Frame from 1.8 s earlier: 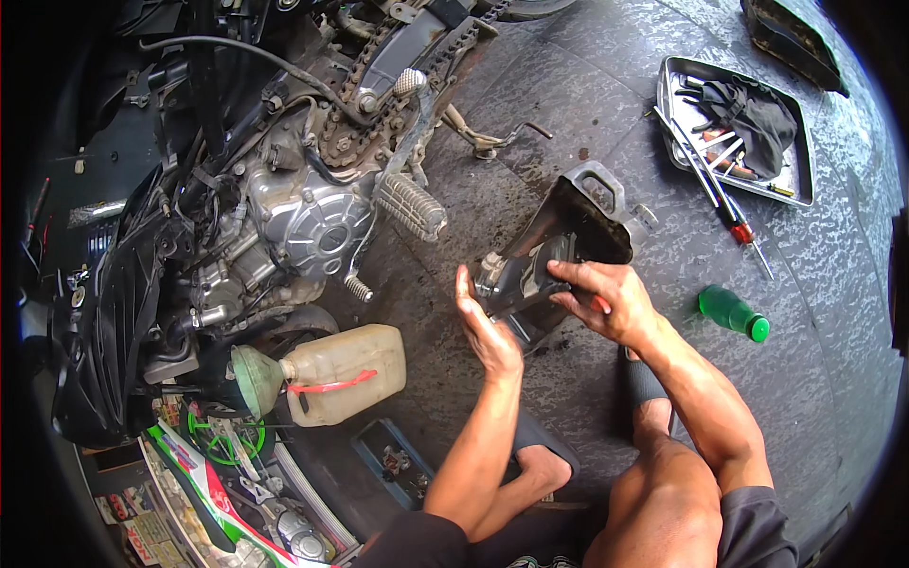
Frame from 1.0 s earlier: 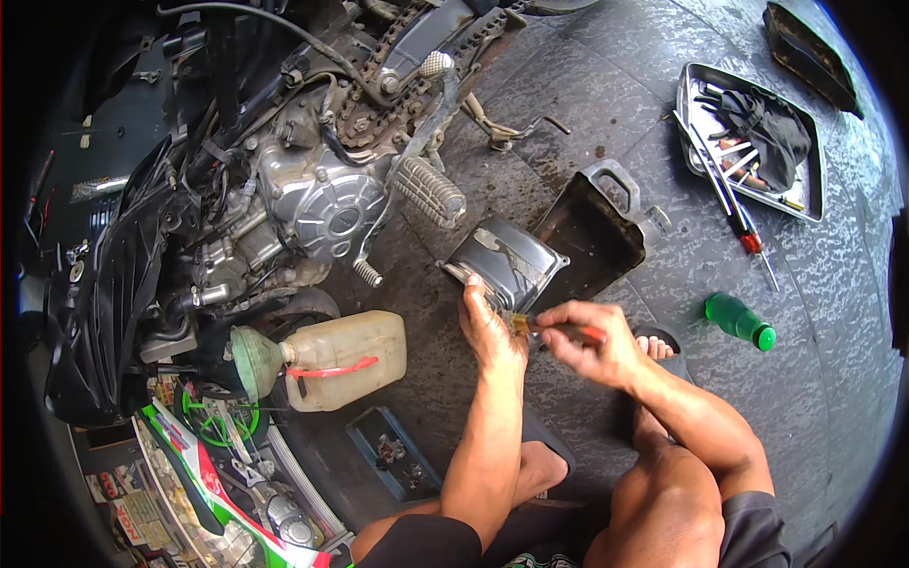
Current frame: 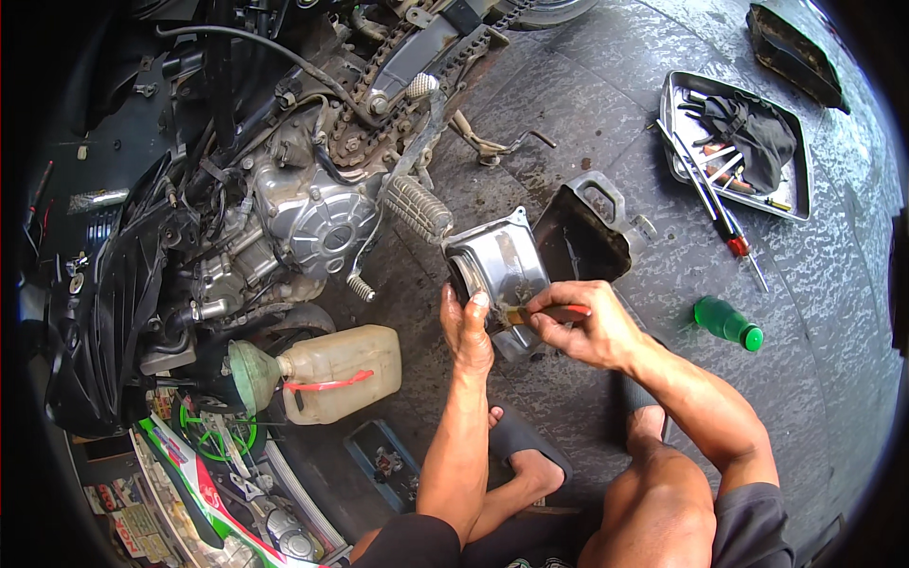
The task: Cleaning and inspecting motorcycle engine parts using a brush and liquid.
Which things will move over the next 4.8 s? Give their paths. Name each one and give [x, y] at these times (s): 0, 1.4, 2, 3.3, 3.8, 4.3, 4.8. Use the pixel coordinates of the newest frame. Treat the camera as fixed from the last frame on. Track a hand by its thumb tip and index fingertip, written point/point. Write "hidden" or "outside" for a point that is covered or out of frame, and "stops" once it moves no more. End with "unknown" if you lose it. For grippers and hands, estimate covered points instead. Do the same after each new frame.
dark metal engine cover: [496, 268] [507, 278] [502, 285] [505, 284] [498, 284] [503, 274] [512, 265]
small red-handled brush: [548, 312] [544, 345] [565, 243] [564, 235] [577, 245] [565, 283] [579, 312]
left hand: [478, 297]/[471, 266] [479, 288]/[484, 265] [481, 305]/[475, 272] [496, 312]/[486, 271] [476, 306]/[475, 271] [498, 297]/[487, 267] [479, 267]/[500, 252]
right hand: [547, 306]/[545, 296] [557, 353]/[536, 324] [562, 259]/[562, 250] [552, 244]/[547, 229] [574, 254]/[573, 241] [557, 294]/[555, 277] [567, 320]/[566, 304]

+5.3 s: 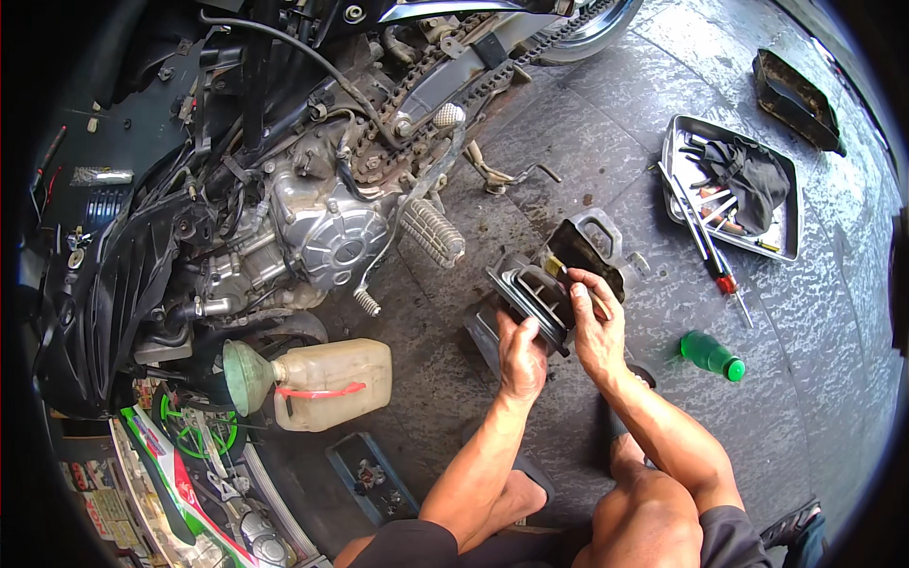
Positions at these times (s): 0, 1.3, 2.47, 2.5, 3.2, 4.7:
dark metal engine cover: [531, 304] [490, 313] [482, 316] [484, 316] [478, 316] [518, 293]
small red-handled brush: [571, 280] [593, 294] [583, 283] [585, 282] hidden hidden
green plastic bottle: [710, 355] [710, 355] [710, 355] [710, 355] [693, 349] [667, 413]
left hand: [516, 312]/[533, 282] [455, 331]/[475, 296] [437, 332]/[464, 301] [437, 332]/[464, 301] [432, 318]/[455, 297] [505, 308]/[507, 284]
right hand: [573, 288]/[569, 275] [584, 294]/[581, 289] [588, 280]/[595, 276] [593, 281]/[601, 273] [715, 320]/[671, 323] [614, 402]/[695, 354]

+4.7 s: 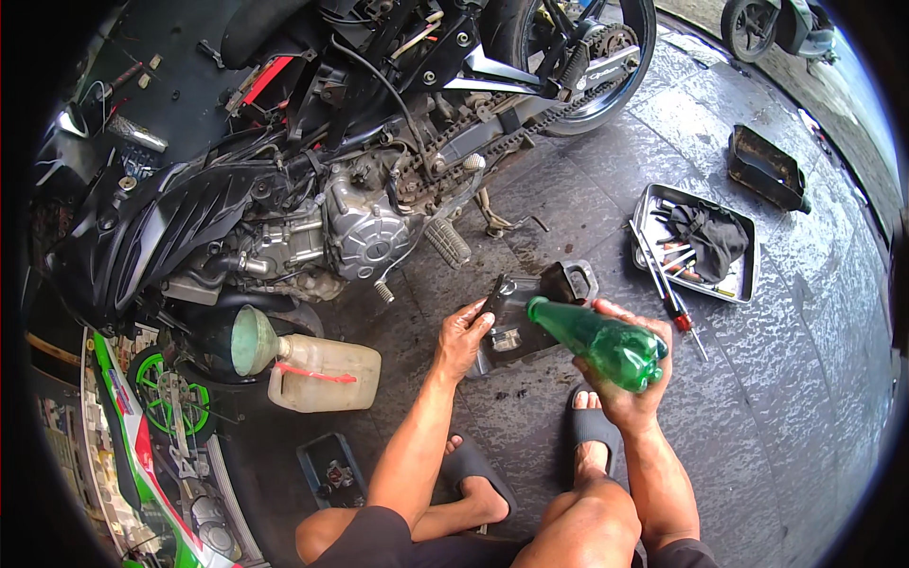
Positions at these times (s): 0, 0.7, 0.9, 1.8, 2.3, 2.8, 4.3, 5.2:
dark metal engine cover: [504, 305] [505, 306] [508, 308] [493, 310] [502, 314] [519, 322] hidden hidden
green plastic bottle: [602, 341] [627, 332] [636, 335] [638, 340] [613, 366] [644, 337] hidden [592, 279]
left hand: [492, 316]/[496, 298] [479, 314]/[485, 298] [476, 315]/[482, 300] [455, 312]/[463, 304] [471, 311]/[475, 308] [512, 338]/[520, 326] [509, 288]/[511, 282] [525, 305]/[524, 300]
right hand: [571, 365]/[627, 321] [597, 350]/[646, 313] [604, 354]/[654, 319] [613, 355]/[654, 325] [585, 386]/[634, 349] [645, 348]/[672, 300] [486, 332]/[515, 288] [574, 271]/[584, 246]

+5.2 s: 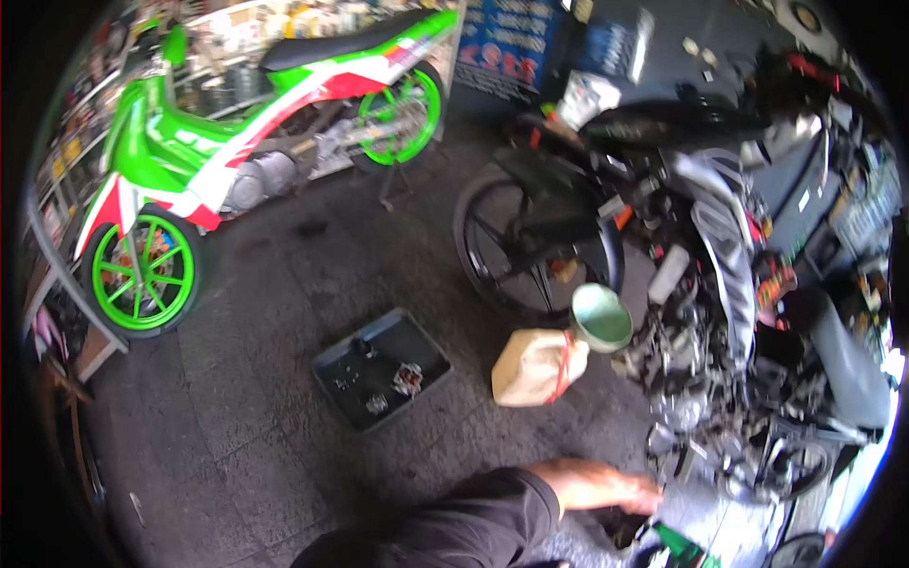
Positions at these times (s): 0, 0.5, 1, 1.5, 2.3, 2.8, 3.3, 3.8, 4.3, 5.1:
dark metal engine cover: hidden [620, 500] [620, 498] [622, 498] [625, 500] [629, 500] [628, 500] [641, 513] [637, 499] [495, 468]
green plastic bottle: [680, 545] [686, 545] [714, 537] [723, 547] [711, 557] [713, 558] [711, 559] outside outside outside
left hand: [643, 514]/[642, 510] [602, 496]/[620, 496] [598, 489]/[616, 494] [603, 487]/[620, 494] [608, 488]/[620, 498] [615, 490]/[622, 495] [616, 488]/[625, 496] [629, 499]/[640, 506] [636, 497]/[644, 493] [471, 463]/[473, 467]
right hand: [699, 540]/[697, 534] [667, 555]/[683, 552] [657, 543]/[679, 545] [665, 551]/[682, 549] [657, 555]/[672, 556] [658, 558]/[672, 558] [660, 551]/[676, 558] outside outside outside

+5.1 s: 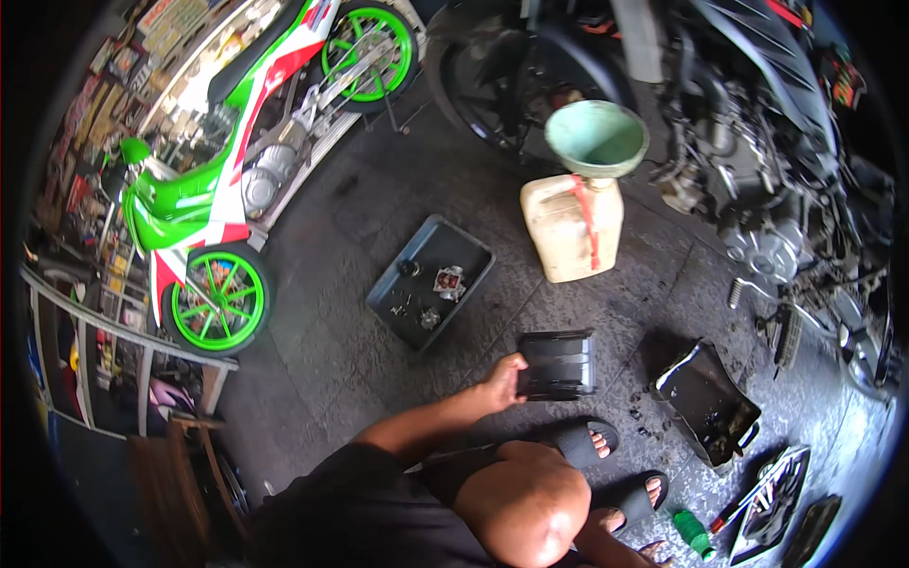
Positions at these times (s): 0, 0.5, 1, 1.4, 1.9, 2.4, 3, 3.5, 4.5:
dark metal engine cover: [555, 365] [447, 243] [445, 240] [457, 250] stops
left hand: [525, 363]/[532, 367] [424, 243]/[429, 246] [437, 234]/[427, 223] [481, 275]/[474, 263] [585, 333]/[583, 321] [607, 350]/[605, 341] [691, 425]/[715, 411] [696, 416]/[695, 406] [720, 375]/[724, 394]
right hand: [662, 524]/[654, 521] [615, 517]/[616, 519] [606, 549]/[615, 554] [641, 556]/[654, 563] [670, 521]/[680, 537] [689, 525]/[691, 537] [636, 540]/[643, 545] [699, 459]/[707, 452] [737, 388]/[724, 377]

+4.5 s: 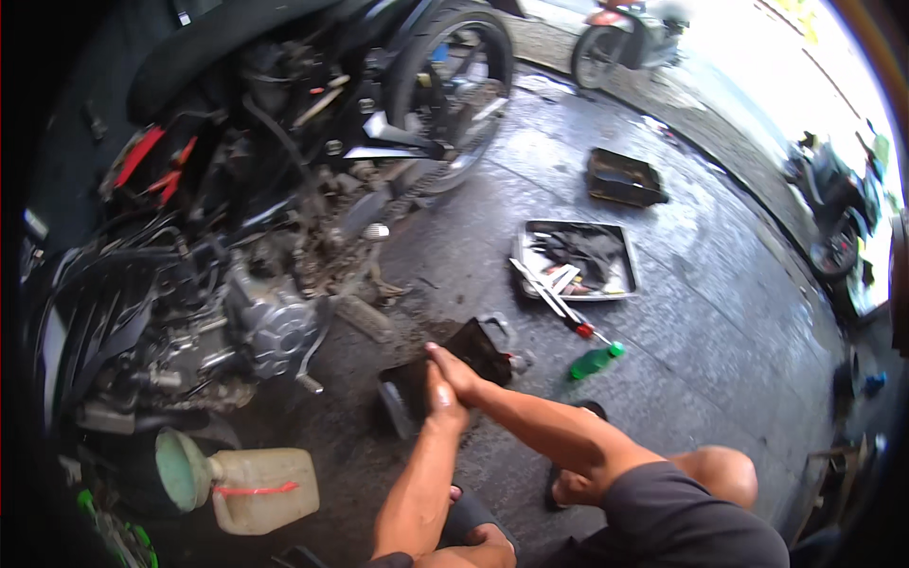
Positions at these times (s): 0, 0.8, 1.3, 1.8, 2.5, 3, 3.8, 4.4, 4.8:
left hand: [418, 359]/[441, 351] [414, 378]/[430, 378] [428, 364]/[451, 351] [424, 343]/[448, 339] [405, 371]/[434, 370] [407, 359]/[414, 360] [440, 388]/[432, 391] [397, 368]/[427, 359] [423, 377]/[415, 385]
right hand: [428, 348]/[421, 355] [447, 371]/[458, 381] [434, 358]/[438, 347] [461, 373]/[428, 371] [425, 350]/[420, 352] [422, 396]/[412, 357] [457, 372]/[460, 365] [435, 375]/[441, 372] [461, 353]/[472, 357]

